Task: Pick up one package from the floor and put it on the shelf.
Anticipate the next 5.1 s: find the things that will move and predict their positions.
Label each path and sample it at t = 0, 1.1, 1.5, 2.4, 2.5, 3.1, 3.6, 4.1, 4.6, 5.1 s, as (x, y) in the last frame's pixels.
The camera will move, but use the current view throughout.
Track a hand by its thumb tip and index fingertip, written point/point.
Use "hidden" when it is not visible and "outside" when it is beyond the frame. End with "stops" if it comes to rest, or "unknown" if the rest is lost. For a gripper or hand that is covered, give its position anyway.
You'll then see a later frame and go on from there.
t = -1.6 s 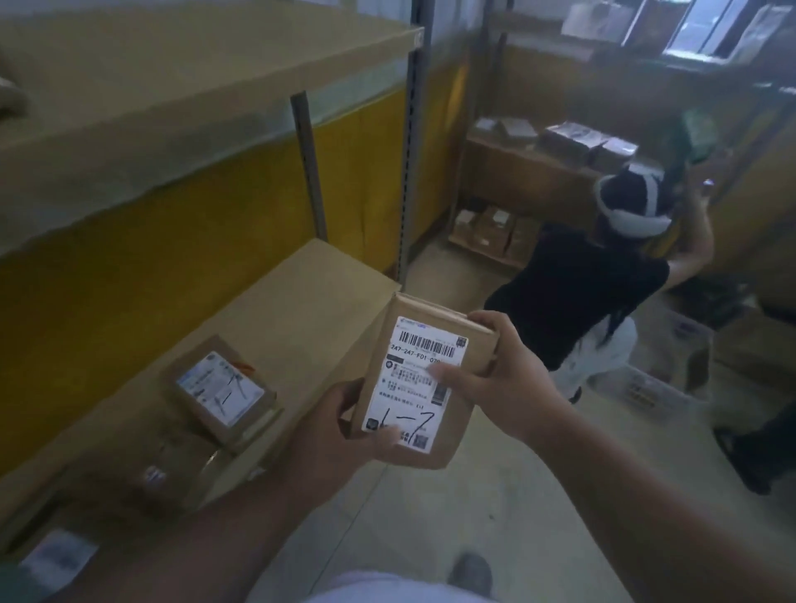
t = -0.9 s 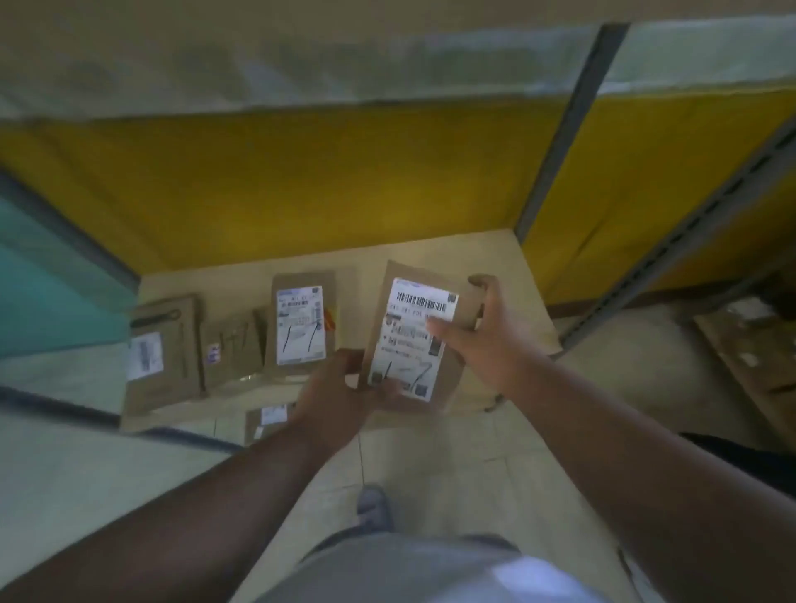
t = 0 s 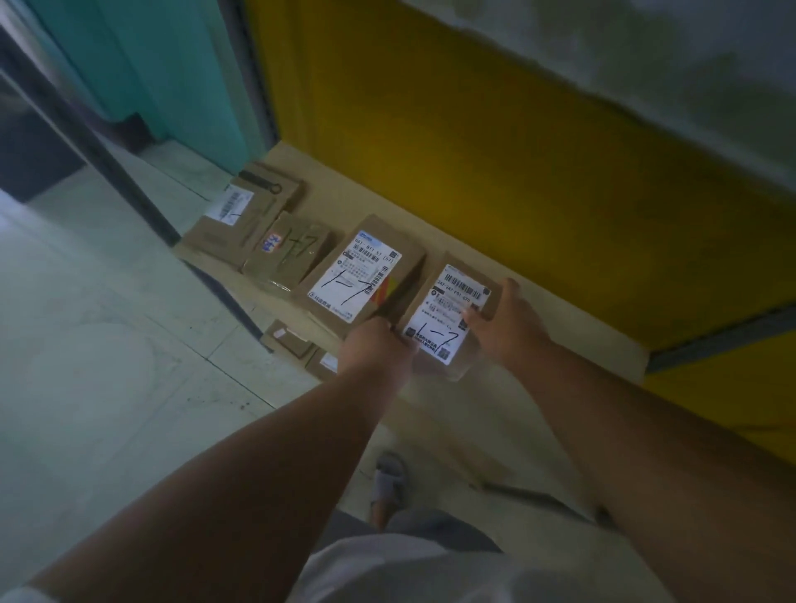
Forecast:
small brown box with white barcode label marked 1-7: (450, 315) hidden hidden hidden hidden hidden hidden hidden hidden (447, 331)
left hand: (408, 336)/(400, 342) outside outside outside outside outside outside outside outside outside
right hand: (464, 310)/(508, 279) outside outside outside outside outside outside outside outside outside

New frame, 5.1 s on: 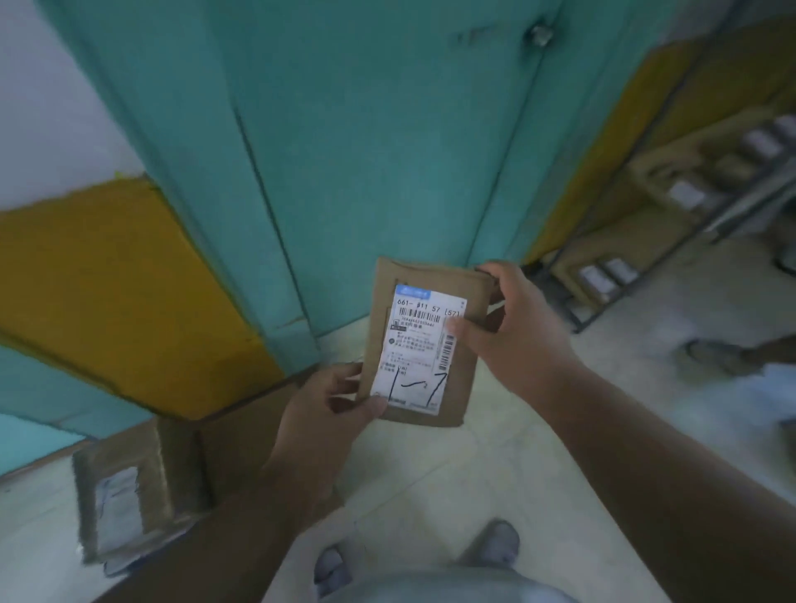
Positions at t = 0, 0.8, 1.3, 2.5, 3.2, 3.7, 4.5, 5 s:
flat brown box with blue-and-white label marked 1-7: (423, 343) (771, 246) outside outside outside outside hidden hidden
left hand: (382, 400)/(372, 376) (762, 258)/(753, 234) outside outside outside outside outside outside
right hand: (448, 319)/(474, 269) outside outside outside outside outside outside outside

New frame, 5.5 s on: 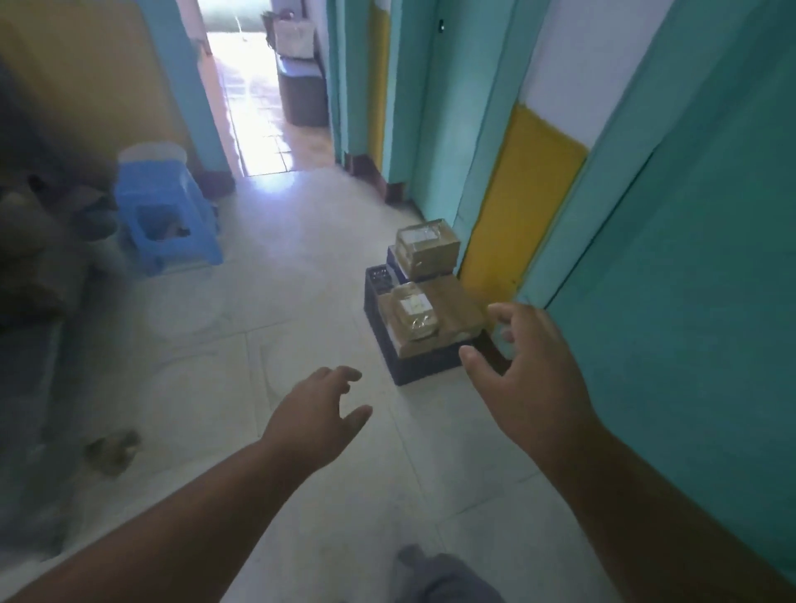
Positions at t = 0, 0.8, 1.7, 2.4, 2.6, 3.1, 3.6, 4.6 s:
tape-wrapped brown parcel with yellowish label marked 1-6: (414, 311) (414, 311) (410, 304) (492, 136) (518, 92) (556, 180) outside hidden
left hand: (371, 405)/(360, 371) (406, 224)/(410, 219) (398, 294)/(396, 296) (486, 101)/(488, 106) (526, 52)/(541, 38) (588, 139)/(682, 66) unknown
right hand: (462, 347)/(485, 309) (447, 188)/(466, 182) (420, 307)/(434, 314) (485, 170)/(512, 162) (492, 134)/(519, 132) (510, 206)/(562, 228) outside unknown

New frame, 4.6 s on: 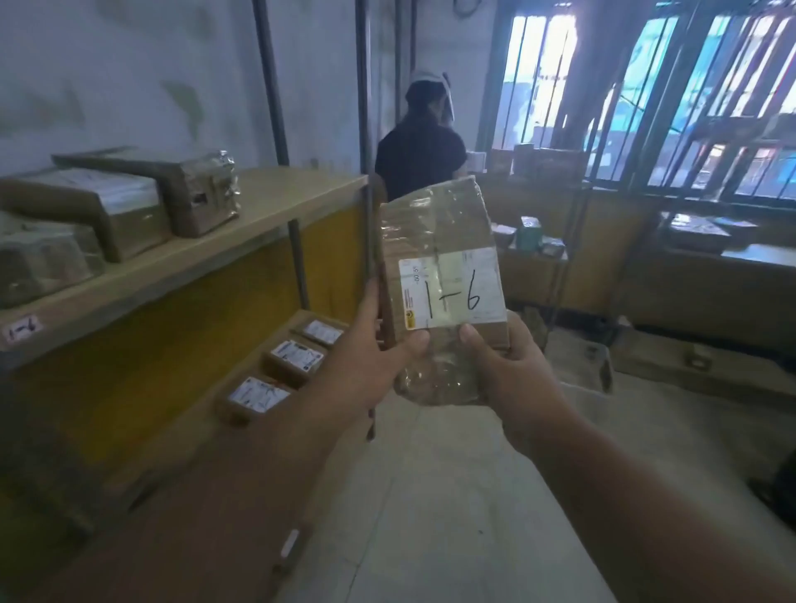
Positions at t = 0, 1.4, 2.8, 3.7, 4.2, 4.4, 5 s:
tape-wrapped brown parcel with yellowish label marked 1-6: (444, 292) (334, 125) (329, 153) hidden hidden hidden hidden
left hand: (426, 328)/(385, 255) (343, 194)/(307, 122) (284, 303)/(253, 298) unknown
right hand: (461, 332)/(466, 310) (297, 96)/(288, 90) (271, 163)/(231, 132) unknown

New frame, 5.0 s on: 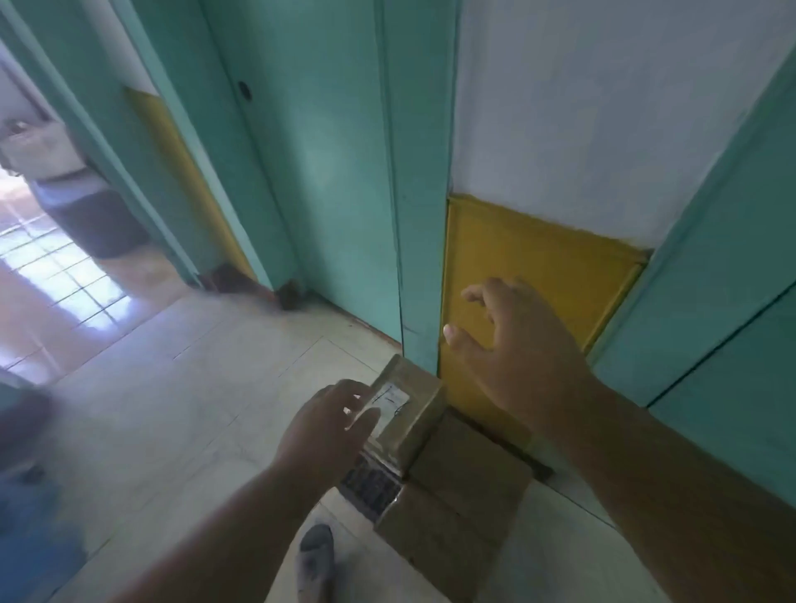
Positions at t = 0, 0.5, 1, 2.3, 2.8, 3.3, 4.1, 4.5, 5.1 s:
larger brown box with handwriting and label marked 1-6: (400, 409) (400, 409) (396, 406) outside outside hidden hidden hidden hidden
left hand: (374, 406)/(370, 391) (349, 389)/(348, 383) (364, 414)/(365, 410) outside outside unknown
right hand: (448, 325)/(464, 292) (399, 349)/(416, 339) (412, 389)/(437, 371) unknown

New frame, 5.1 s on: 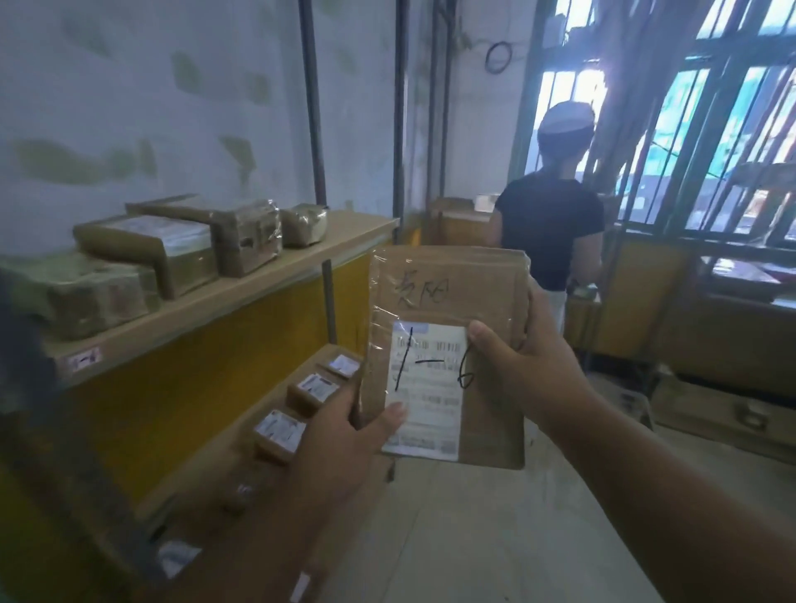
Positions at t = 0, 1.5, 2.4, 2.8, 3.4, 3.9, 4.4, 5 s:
larger brown box with handwriting and label marked 1-6: (445, 356) (367, 171) (369, 200) hidden hidden hidden hidden hidden
left hand: (400, 406)/(397, 391) (367, 183)/(361, 163) (353, 191)/(329, 174) (349, 346)/(320, 336) unknown
right hand: (471, 323)/(510, 271) (357, 144)/(352, 152) (346, 148)/(329, 130) (389, 204)/(349, 162) unknown

